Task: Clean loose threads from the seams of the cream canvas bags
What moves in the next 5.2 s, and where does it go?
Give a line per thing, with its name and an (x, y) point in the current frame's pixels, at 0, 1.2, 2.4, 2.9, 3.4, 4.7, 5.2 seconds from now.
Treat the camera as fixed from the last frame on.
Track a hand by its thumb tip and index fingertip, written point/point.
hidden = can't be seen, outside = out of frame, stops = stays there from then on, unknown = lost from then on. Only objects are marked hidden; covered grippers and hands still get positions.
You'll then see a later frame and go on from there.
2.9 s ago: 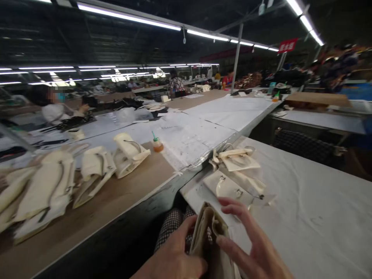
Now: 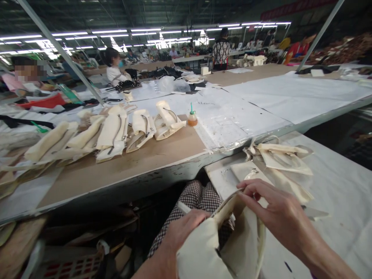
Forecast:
cream canvas bag: (221, 244) (229, 228) (225, 232) (218, 237) (224, 238) (237, 208) (221, 204)
left hand: (212, 246)/(217, 226) (208, 225)/(213, 227) (219, 201)/(214, 210) (222, 198)/(213, 208) (208, 215)/(196, 228) (230, 198)/(229, 200) (211, 189)/(209, 196)
right hand: (244, 192)/(249, 203) (246, 193)/(249, 203) (231, 193)/(231, 198) (227, 195)/(227, 199) (230, 196)/(230, 199) (242, 200)/(238, 202) (230, 207)/(226, 179)

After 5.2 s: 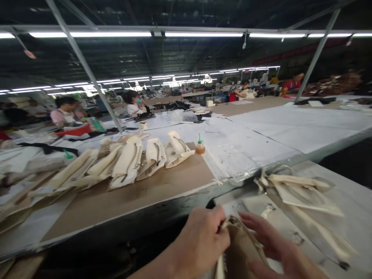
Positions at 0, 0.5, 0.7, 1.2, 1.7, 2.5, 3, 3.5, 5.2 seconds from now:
cream canvas bag: (238, 252) (249, 260) (248, 259) (240, 254) (241, 254) (240, 257) (242, 263) (242, 256) hidden
left hand: (226, 230)/(224, 239) (235, 238)/(233, 234) (229, 236)/(231, 234) (222, 230)/(221, 233) (225, 228)/(222, 233) (223, 227)/(222, 236) (227, 224)/(223, 232) (228, 224)/(223, 233) unknown
right hand: (249, 256)/(241, 218) (245, 233)/(239, 224) (243, 222)/(236, 222) (236, 221)/(236, 227) (237, 226)/(239, 234) (234, 219)/(232, 225) (232, 219)/(233, 228) (242, 224)/(240, 228) (235, 211)/(236, 214)

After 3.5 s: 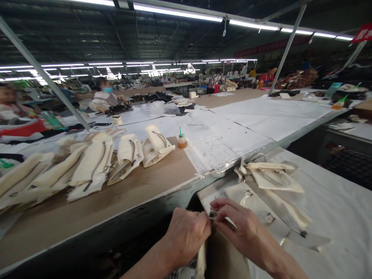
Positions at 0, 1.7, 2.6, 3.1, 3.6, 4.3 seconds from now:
cream canvas bag: (220, 254) hidden hidden hidden (220, 244) (221, 259)
right hand: (220, 221)/(217, 227) (214, 209)/(215, 210) unknown

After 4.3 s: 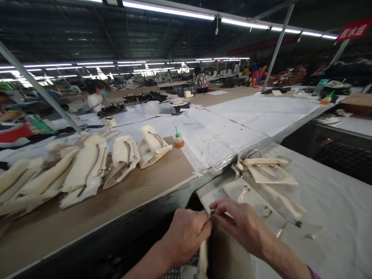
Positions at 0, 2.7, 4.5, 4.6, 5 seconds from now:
cream canvas bag: (222, 254) outside outside outside outside
left hand: (208, 219)/(203, 233) (222, 244)/(243, 245) (250, 248)/(247, 249) (251, 245)/(247, 248) (256, 251)/(249, 259)

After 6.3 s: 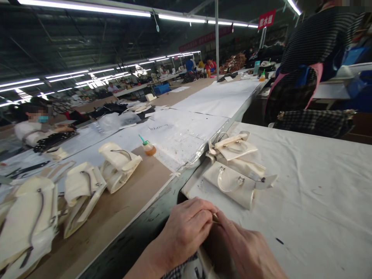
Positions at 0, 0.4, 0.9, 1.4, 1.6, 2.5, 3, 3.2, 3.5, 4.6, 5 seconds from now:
cream canvas bag: (212, 254) (212, 250) (211, 253) (206, 255) (206, 255) (205, 243) (208, 245) (207, 247) (208, 251) (206, 230) (204, 231)
left hand: (210, 218)/(212, 229) (210, 215)/(216, 222) (209, 216)/(210, 227) (203, 231)/(201, 203) (195, 227)/(192, 226) (186, 219)/(195, 211) (186, 219)/(194, 217) (188, 217)/(193, 224) (190, 223)/(195, 221) (191, 203)/(196, 207) (192, 204)/(195, 206)
right hand: (224, 234)/(215, 208) (228, 230)/(213, 210) (221, 229)/(208, 220) (212, 229)/(199, 226) (211, 227)/(198, 227) (213, 222)/(203, 217) (210, 221)/(208, 233) (210, 218)/(202, 220) (204, 219)/(200, 226) (205, 204)/(210, 218) (205, 205)/(206, 219)

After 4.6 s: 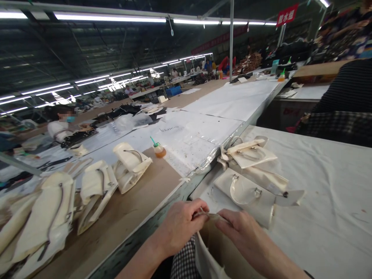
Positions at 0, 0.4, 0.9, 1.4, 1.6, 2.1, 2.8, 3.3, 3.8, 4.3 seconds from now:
cream canvas bag: (220, 251) (218, 252) (217, 255) (213, 260) (212, 261) (214, 257) (213, 259) (215, 262) (217, 259) (218, 259)
left hand: (203, 215)/(208, 221) (204, 216)/(208, 220) (204, 216)/(209, 222) (201, 222)/(205, 226) (202, 224)/(205, 226) (202, 222)/(204, 222) (199, 219)/(204, 225) (199, 227)/(205, 232) (200, 226)/(208, 228) (204, 222)/(208, 226)
right hand: (218, 219)/(225, 236) (218, 220)/(220, 236) (219, 220)/(219, 237) (219, 229)/(217, 239) (220, 229)/(217, 238) (221, 226)/(220, 239) (223, 228)/(221, 238) (221, 226)/(220, 239) stops

